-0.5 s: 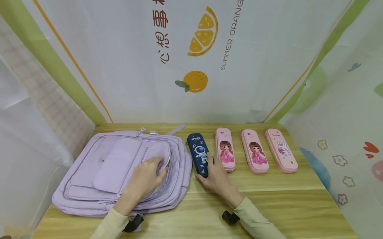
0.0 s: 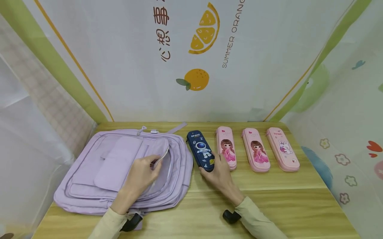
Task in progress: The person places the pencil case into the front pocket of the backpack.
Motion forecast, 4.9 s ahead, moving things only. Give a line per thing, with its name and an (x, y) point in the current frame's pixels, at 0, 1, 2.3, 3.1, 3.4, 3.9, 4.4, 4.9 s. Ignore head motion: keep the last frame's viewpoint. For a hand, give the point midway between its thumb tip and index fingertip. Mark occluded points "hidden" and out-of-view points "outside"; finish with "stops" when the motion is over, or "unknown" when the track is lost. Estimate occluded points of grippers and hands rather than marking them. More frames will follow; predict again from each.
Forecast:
navy astronaut pencil case: (202, 151) (182, 154) (147, 174) (141, 174) (141, 175) (145, 175) stops
left hand: (157, 160) (135, 147) (128, 143) (128, 143) (127, 143) (128, 145) (124, 146) (127, 148)
right hand: (203, 161) (190, 163) (159, 175) (153, 174) (151, 174) (164, 162) (188, 151) (209, 148)

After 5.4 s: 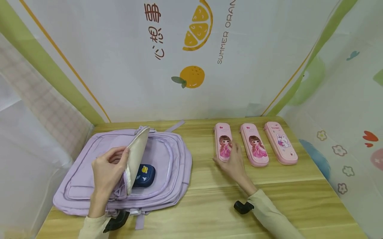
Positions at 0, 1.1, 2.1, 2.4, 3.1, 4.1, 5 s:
pink princess pencil case: (224, 143) (224, 141) (197, 142) (186, 146) (169, 154) (152, 149) (149, 153)
right hand: (221, 150) (227, 154) (204, 155) (195, 159) (184, 158) (166, 151) (159, 155)

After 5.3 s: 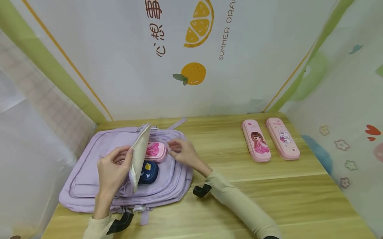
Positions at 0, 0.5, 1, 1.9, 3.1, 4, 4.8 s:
pink princess pencil case: (256, 140) (256, 140) (256, 140) (255, 138) (256, 140) (237, 137) (209, 138)
right hand: (165, 148) (188, 137) (212, 134) (251, 136) (259, 153) (243, 149) (219, 150)

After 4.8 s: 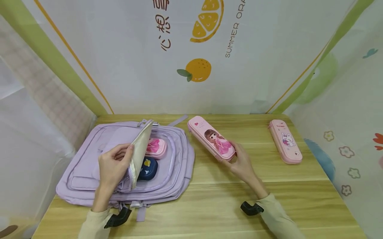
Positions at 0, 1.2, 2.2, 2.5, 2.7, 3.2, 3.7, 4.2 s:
pink princess pencil case: (211, 138) (175, 161) (159, 161) (154, 162) (153, 161) stops
left hand: (129, 146) (126, 143) (129, 138) (129, 138) (130, 139) stops
right hand: (221, 150) (196, 163) (184, 161) (178, 165) (171, 165) (158, 164) (157, 163) (180, 150)

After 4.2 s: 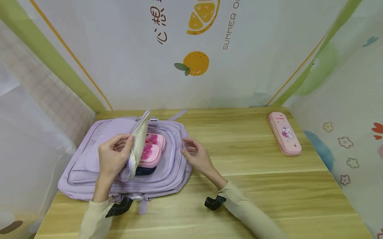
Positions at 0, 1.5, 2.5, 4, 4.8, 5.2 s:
pink bunny pencil case: (285, 133) (285, 133) (285, 133) (226, 128) (183, 137) (174, 137)
right hand: (179, 145) (272, 135) (291, 147) (240, 142) (204, 144) (197, 140)

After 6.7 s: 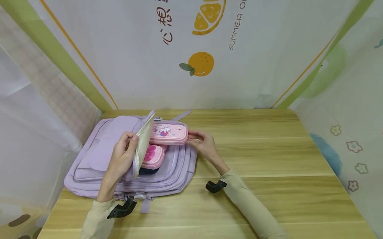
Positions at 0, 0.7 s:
right hand: (184, 137) (170, 138)

